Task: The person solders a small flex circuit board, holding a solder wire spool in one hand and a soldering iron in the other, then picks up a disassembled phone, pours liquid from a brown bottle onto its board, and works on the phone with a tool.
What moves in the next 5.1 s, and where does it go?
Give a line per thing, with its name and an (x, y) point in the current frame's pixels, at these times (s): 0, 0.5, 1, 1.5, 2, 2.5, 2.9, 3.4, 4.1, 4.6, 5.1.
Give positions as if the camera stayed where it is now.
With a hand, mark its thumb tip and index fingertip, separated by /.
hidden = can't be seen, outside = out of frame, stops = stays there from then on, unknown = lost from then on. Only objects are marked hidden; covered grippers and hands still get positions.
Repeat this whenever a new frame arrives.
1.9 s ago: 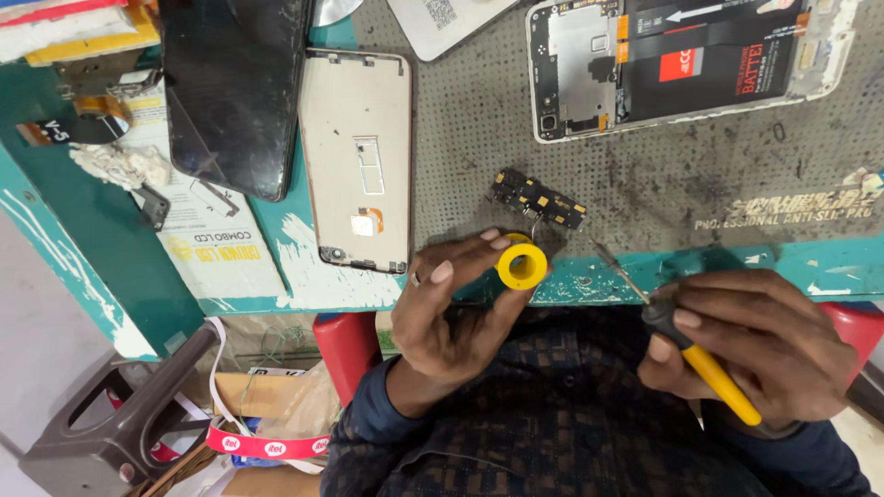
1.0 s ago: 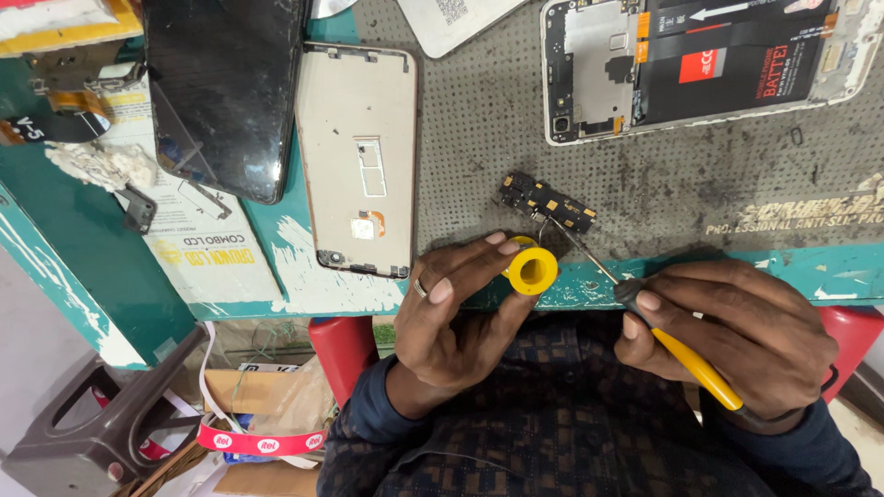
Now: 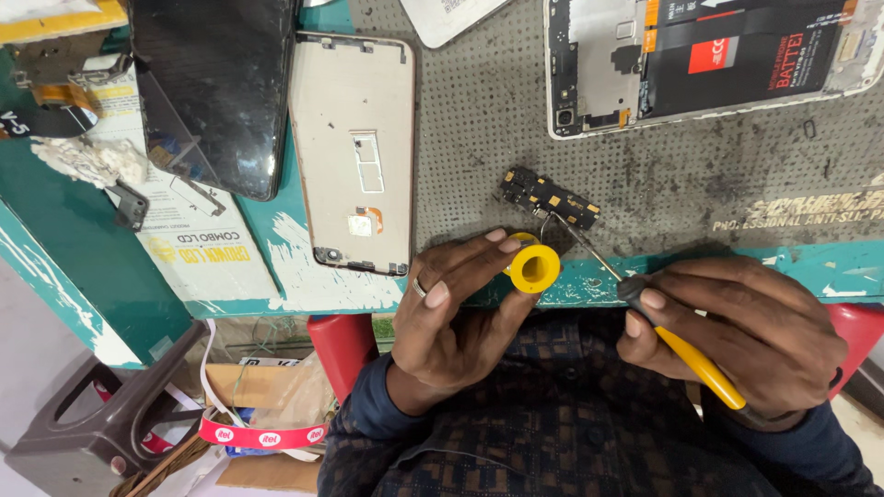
yellow solder wire spool: (533, 266) (531, 267) (534, 267) (535, 265) (536, 265) (532, 270) (511, 282) stops
yellow-handled soldering iron: (642, 301) (640, 301) (643, 304) (642, 301) (641, 304) (642, 302) (638, 300) (637, 300) (642, 300) (698, 322) outside
left hand: (535, 283)/(437, 276) (535, 285)/(433, 277) (536, 284)/(435, 275) (536, 283)/(440, 273) (537, 282)/(450, 258) (532, 287)/(441, 272) (522, 288)/(402, 306) (521, 292)/(404, 307) (523, 294)/(409, 307) (524, 295)/(404, 313) (535, 285)/(426, 333)
right hand: (631, 299)/(650, 283) (628, 305)/(648, 287) (628, 305)/(651, 289) (629, 304)/(650, 286) (628, 309)/(644, 290) (629, 307)/(647, 287) (629, 303)/(646, 286) (624, 305)/(641, 287) (628, 304)/(649, 287) (677, 327)/(707, 314) outside

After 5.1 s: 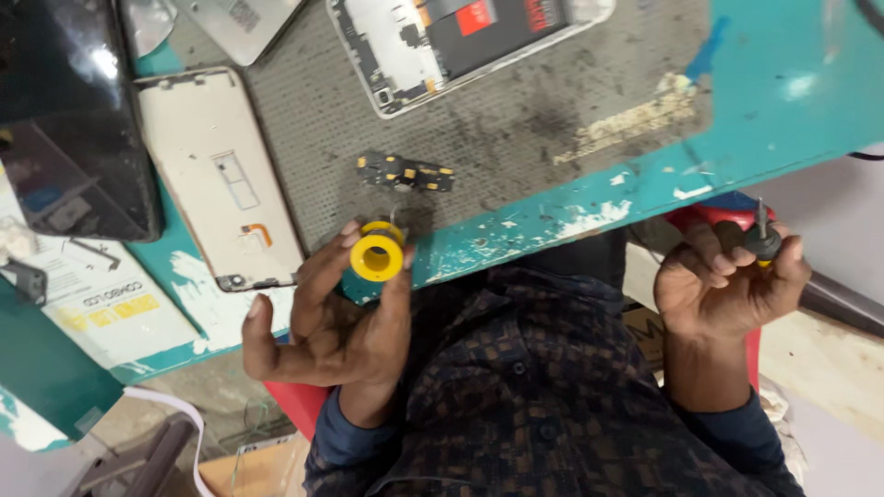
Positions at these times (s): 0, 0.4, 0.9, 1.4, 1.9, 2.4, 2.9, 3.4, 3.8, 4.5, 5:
yellow solder wire spool: (377, 254) (369, 257) (304, 157) (293, 152) stops
yellow-handled soldering iron: (761, 244) (724, 216) (770, 242) (671, 285) (499, 291) (500, 307) (499, 303) (496, 308) (495, 316) (483, 307) (480, 304)
small metal blade: hidden hidden hidden hidden hidden (812, 47) (779, 36) (657, 147) (547, 246) (536, 248) (538, 224)
left hand: (403, 248)/(268, 293) (391, 258)/(252, 297) (319, 181)/(134, 187) (559, 366)/(534, 324) (525, 330)/(545, 313) (503, 344)/(524, 322) (493, 346)/(499, 325) (491, 352)/(481, 327) (492, 361)/(482, 335) (473, 343)/(490, 330) (467, 338)/(488, 333)
right hand: (796, 236)/(755, 246) (770, 209)/(741, 213) (816, 263)/(766, 258) (685, 322)/(727, 270) (528, 350)/(550, 277) (846, 124)/(864, 104) (800, 98)/(808, 89) (749, 184)/(745, 171) (579, 257)/(569, 241) (567, 256)/(555, 240) (563, 242)/(551, 225)

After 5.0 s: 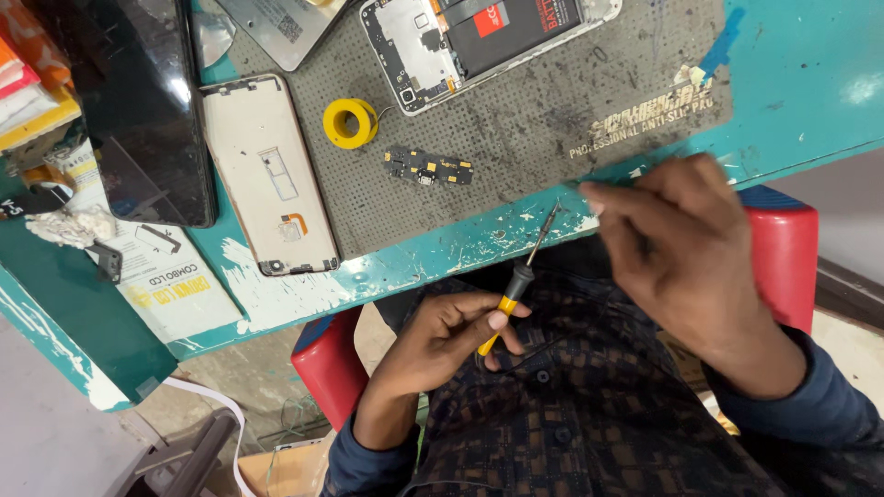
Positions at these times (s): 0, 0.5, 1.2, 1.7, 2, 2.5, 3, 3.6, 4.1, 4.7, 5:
yellow-handled soldering iron: (518, 284) (519, 281) (517, 280) (513, 279) (513, 280) (512, 283) (530, 282) (586, 279) (761, 159) (654, 175) (676, 183)
small metal blade: (575, 186) (592, 182) (586, 190) (568, 204) (567, 207) (660, 122) (767, 24) stops
left hand: (504, 316)/(525, 315) (508, 317)/(498, 294) (503, 316)/(494, 286) (506, 311)/(498, 283) (504, 312)/(498, 284) (502, 314)/(503, 292) (550, 325)/(572, 311) (606, 345)/(610, 322) (463, 239)/(428, 213) (362, 153)/(310, 117) (391, 185)/(368, 138)
right hand: (602, 214)/(588, 195) (610, 221)/(604, 195) (603, 227)/(594, 206) (590, 225)/(578, 201) (601, 220)/(588, 198) (710, 161)/(705, 141) (595, 443)/(566, 429) (635, 338)/(634, 270) (769, 224)/(781, 164) (669, 198)/(669, 155) (694, 196)/(685, 171)

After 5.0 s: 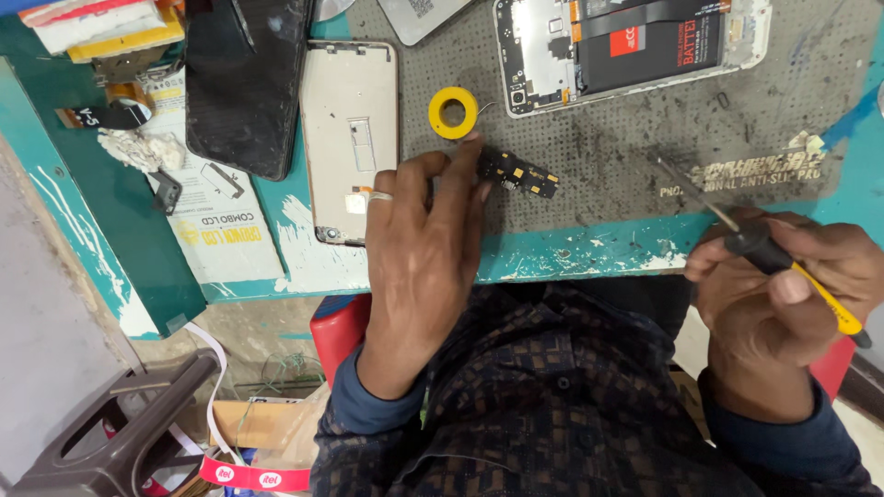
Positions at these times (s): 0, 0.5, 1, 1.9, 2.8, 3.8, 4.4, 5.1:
yellow-handled soldering iron: (762, 254) (756, 268) (614, 287) (602, 281) (599, 274) stops
small black circuit board: (518, 173) (519, 183) (522, 185) (529, 190) stops
left hand: (479, 190)/(473, 141) (481, 195)/(484, 151) (477, 190)/(487, 145) (467, 202)/(494, 151) stops
right hand: (780, 271)/(775, 244) (776, 286)/(768, 252) (614, 290)/(621, 280) (600, 285)/(601, 278) (597, 278)/(597, 272) stops

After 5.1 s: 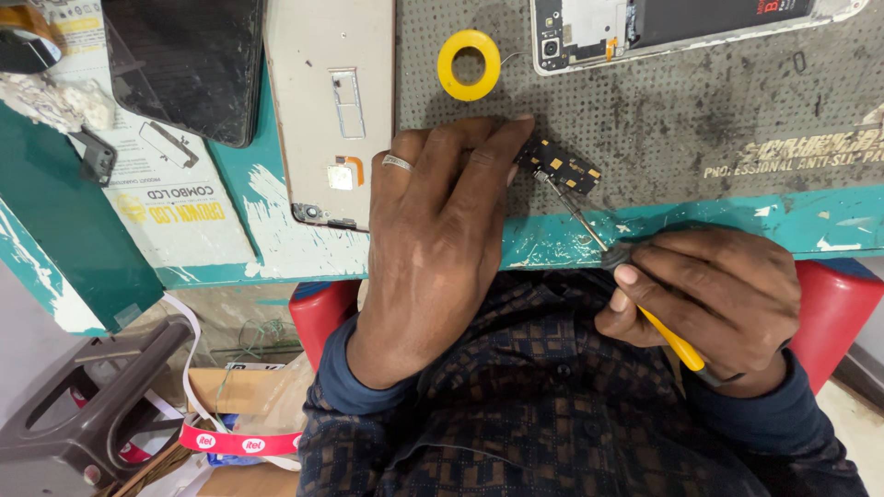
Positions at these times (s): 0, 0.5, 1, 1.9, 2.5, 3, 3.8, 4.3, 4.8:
yellow solder wire spool: (468, 65) (468, 65) (468, 65) (468, 65) (521, 219) (526, 230) (536, 221) (534, 221) (518, 232)
yellow-handled soldering iron: (623, 265) (627, 266) (627, 264) (666, 281) (662, 274) (649, 269) (639, 263) stops
left hand: (499, 174)/(519, 125) (499, 177)/(522, 121) (499, 175)/(524, 117) (484, 133)/(445, 73) (537, 229)/(494, 216) (539, 250)/(514, 242) (535, 242)/(516, 236) (537, 240)/(515, 239) (524, 254)/(497, 260)
right hand: (617, 274)/(621, 266) (621, 272)/(626, 264) (619, 271)/(626, 263) (663, 285)/(678, 272) (659, 281)/(678, 268) (652, 278)/(661, 265) (639, 271)/(644, 258) stops

